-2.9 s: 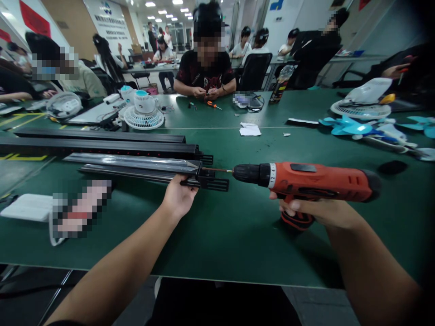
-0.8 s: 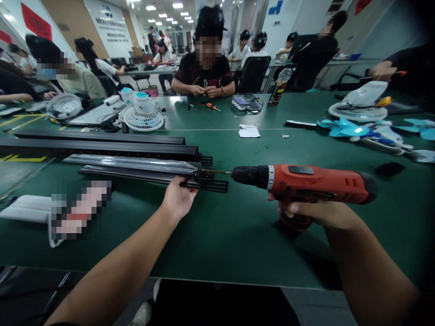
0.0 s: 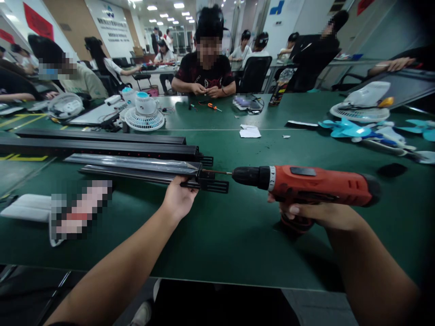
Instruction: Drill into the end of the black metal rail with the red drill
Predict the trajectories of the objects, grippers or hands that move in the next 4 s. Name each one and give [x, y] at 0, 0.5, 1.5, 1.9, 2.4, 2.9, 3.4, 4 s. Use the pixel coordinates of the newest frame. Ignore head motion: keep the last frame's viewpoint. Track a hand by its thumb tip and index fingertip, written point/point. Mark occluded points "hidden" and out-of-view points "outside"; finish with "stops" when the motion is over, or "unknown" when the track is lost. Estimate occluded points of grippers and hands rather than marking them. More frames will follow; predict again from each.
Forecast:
right hand: [281, 207]/[271, 198] [283, 204]/[273, 198] [286, 202]/[273, 202] [291, 202]/[274, 200] [296, 203]/[274, 197] [284, 202]/[272, 197] stops

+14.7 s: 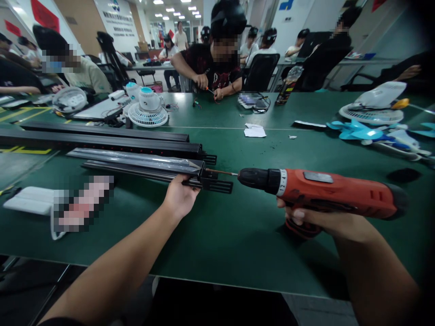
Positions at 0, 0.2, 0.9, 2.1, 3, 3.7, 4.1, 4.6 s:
right hand: [287, 209]/[281, 204] [286, 209]/[280, 202] [287, 209]/[280, 204] [287, 212]/[273, 198] [286, 210]/[279, 205] [289, 213]/[270, 199] [287, 209]/[282, 201] [285, 209]/[280, 205]

